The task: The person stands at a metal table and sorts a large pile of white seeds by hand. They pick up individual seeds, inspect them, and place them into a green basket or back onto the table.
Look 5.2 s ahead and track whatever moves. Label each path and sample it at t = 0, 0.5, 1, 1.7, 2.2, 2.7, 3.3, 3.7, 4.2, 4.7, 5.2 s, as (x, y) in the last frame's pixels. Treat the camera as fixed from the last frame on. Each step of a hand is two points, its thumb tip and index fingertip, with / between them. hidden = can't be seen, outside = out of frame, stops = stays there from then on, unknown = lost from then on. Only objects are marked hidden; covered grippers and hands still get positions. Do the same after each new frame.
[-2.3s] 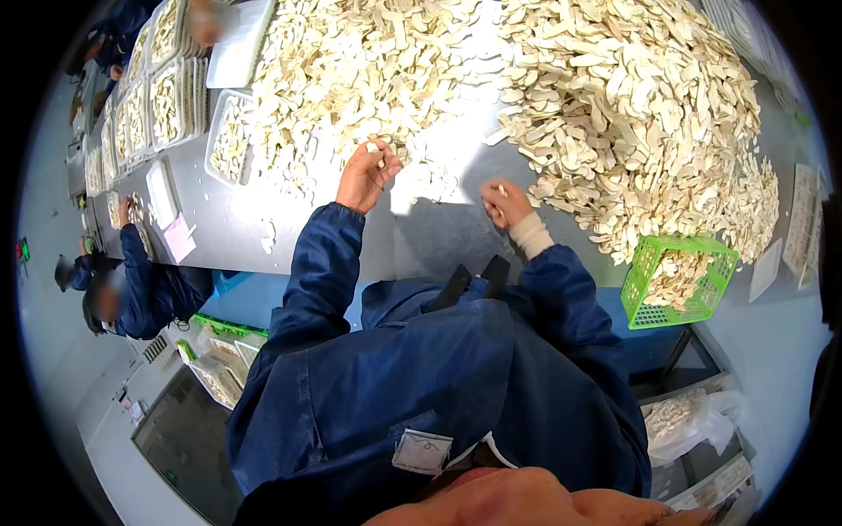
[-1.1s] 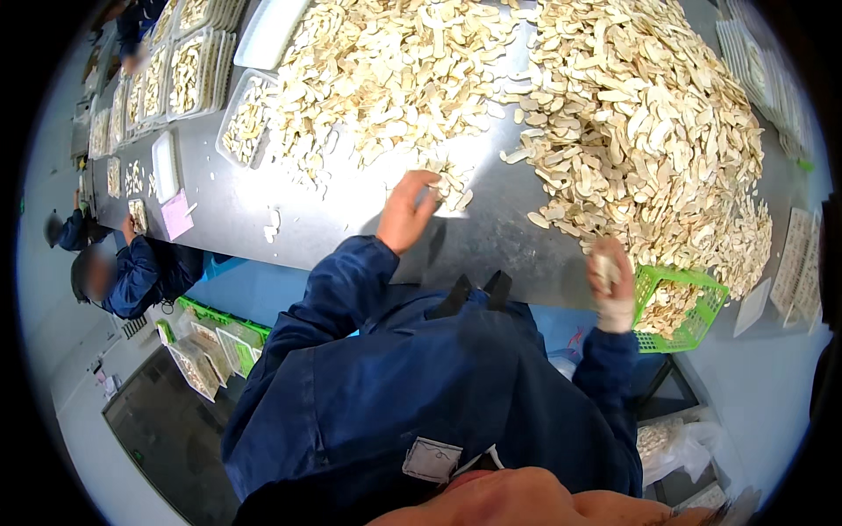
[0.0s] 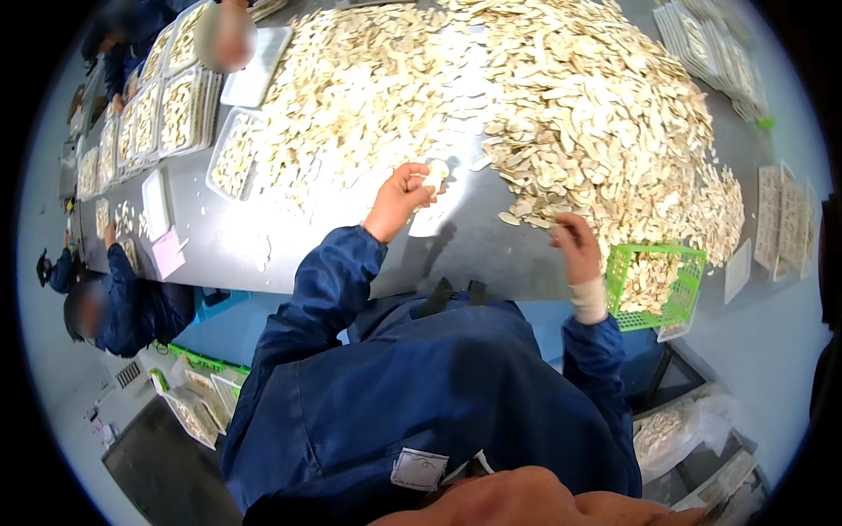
pale oval slice: (435, 174) (607, 247) hidden hidden hidden hidden hidden hidden hidden hidden hidden
long pale slice: hidden hidden hidden hidden (547, 177) (499, 196) (443, 196) hidden hidden hidden hidden
left hand: (431, 188)/(430, 174) (479, 237)/(484, 210) (441, 228)/(444, 222) (447, 195)/(451, 186) (447, 198)/(450, 191) (487, 193)/(488, 193) (432, 195)/(434, 198) (368, 160)/(368, 153) (398, 183)/(402, 178) (489, 227)/(509, 208) (441, 213)/(441, 198)
right hand: (557, 231)/(558, 217) (619, 240)/(610, 232) (652, 294)/(649, 289) (567, 196)/(569, 179) (558, 180)/(550, 172) (520, 212)/(518, 200) (632, 269)/(636, 256) (592, 251)/(595, 238) (507, 222)/(507, 205) (534, 236)/(538, 221) (546, 155)/(542, 142)

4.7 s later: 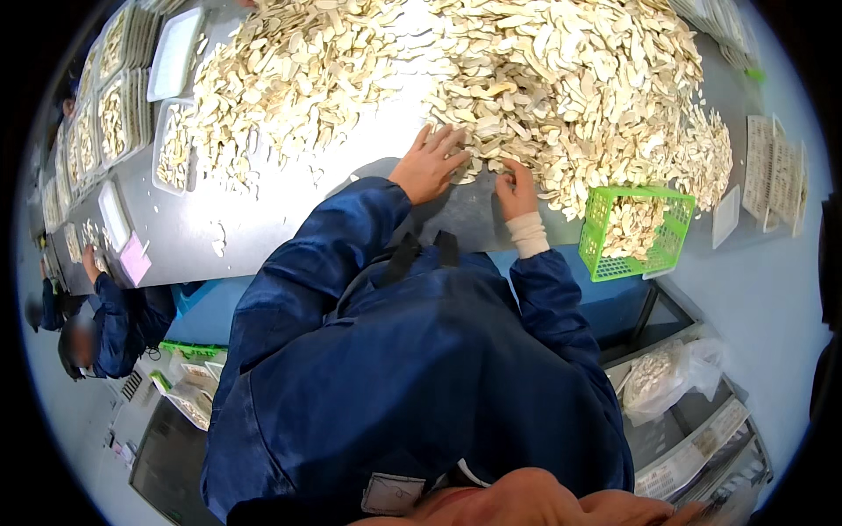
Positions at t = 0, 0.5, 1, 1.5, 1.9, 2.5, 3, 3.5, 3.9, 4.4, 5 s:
handful of yellowish slices: hidden hidden (468, 147) (421, 193) (385, 200) (378, 199) (385, 190) (350, 168) (365, 161) (353, 147) (338, 129)
left hand: (449, 175)/(469, 153) (391, 166)/(389, 150) (409, 170)/(427, 168) (421, 171)/(425, 163) (377, 179)/(384, 173) (375, 180)/(375, 174) (379, 174)/(384, 169) (336, 149)/(346, 139) (357, 150)/(365, 146) (329, 80)/(319, 76) (336, 116)/(343, 109)
right hand: (501, 180)/(504, 164) (509, 91)/(503, 77) (470, 155)/(470, 139) (454, 134)/(463, 106) (482, 167)/(486, 146) (475, 130)/(474, 117) (417, 143)/(422, 116) (461, 73)/(464, 55) (448, 116)/(447, 101) (448, 158)/(451, 138) (402, 99)/(401, 81)

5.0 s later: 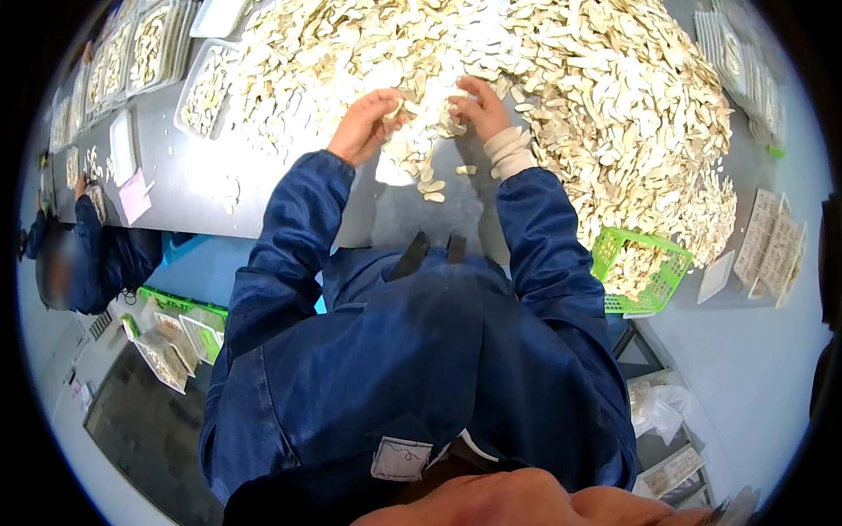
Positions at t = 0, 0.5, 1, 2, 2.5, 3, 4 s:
handful of yellowish slices: (392, 116) (424, 218) (408, 188) (400, 203) (398, 197) (391, 185) (389, 185)
left hand: (394, 102)/(402, 97) (431, 203)/(440, 199) (404, 171)/(421, 173) (400, 188)/(408, 189) (396, 183)/(405, 183) (383, 166)/(400, 167) (383, 165)/(399, 167)
right hand: (459, 103)/(460, 85) (494, 185)/(493, 171) (441, 185)/(443, 180) (433, 132)/(428, 115) (444, 134)/(445, 129) (421, 141)/(423, 141) (428, 156)/(428, 148)

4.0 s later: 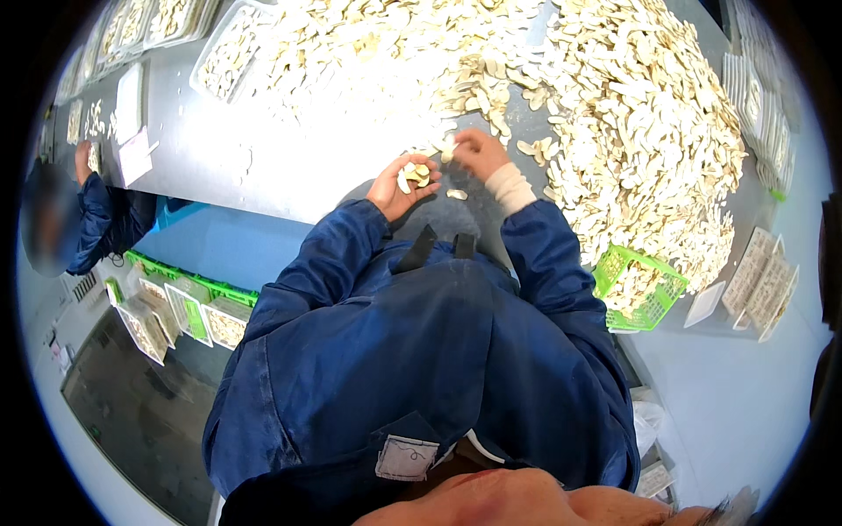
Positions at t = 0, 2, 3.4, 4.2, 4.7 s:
handful of yellowish slices: (413, 176) (430, 161) (425, 185) stops
left hand: (409, 155)/(425, 159) (433, 162)/(430, 162) (423, 165)/(438, 166) stops
right hand: (456, 152)/(456, 144) (492, 130)/(494, 125) (487, 111)/(484, 102) (462, 156)/(467, 149) (433, 96)/(455, 74)

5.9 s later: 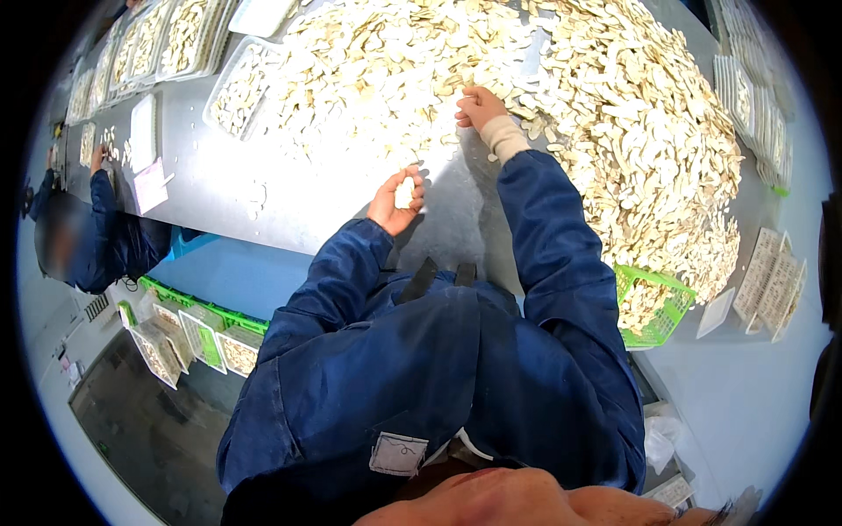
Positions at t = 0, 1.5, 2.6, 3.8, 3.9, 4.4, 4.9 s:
handful of yellowish slices: (405, 192) (425, 195) (444, 221) (456, 235) (458, 236) (463, 244) (463, 242)
left hand: (405, 172)/(415, 169) (420, 172)/(437, 175) (444, 198)/(458, 204) (464, 234)/(456, 237) (466, 240)/(458, 234) (458, 250)/(461, 239) (460, 248)/(463, 237)
right hand: (458, 102)/(461, 93) (526, 138)/(533, 117) (520, 199)/(522, 190) (498, 187)/(497, 171) (514, 178)/(514, 163) (517, 177)/(517, 162) (513, 135)/(512, 123)

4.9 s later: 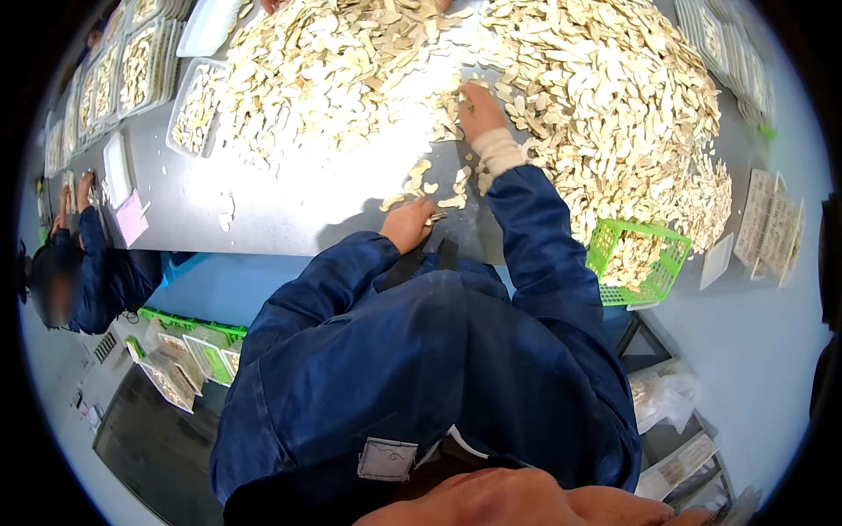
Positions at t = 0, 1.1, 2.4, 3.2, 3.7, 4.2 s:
handful of yellowish slices: (432, 218) (418, 210) (393, 195) (543, 230) hidden hidden
left hand: (430, 225)/(431, 213) (428, 202)/(436, 201) (381, 167)/(403, 173) (493, 229)/(509, 207) (420, 163)/(436, 149) (394, 163)/(407, 148)
right hand: (462, 101)/(460, 89) (490, 156)/(488, 143) (425, 151)/(419, 145) (556, 210)/(537, 215) (620, 259)/(624, 251) (527, 236)/(530, 224)

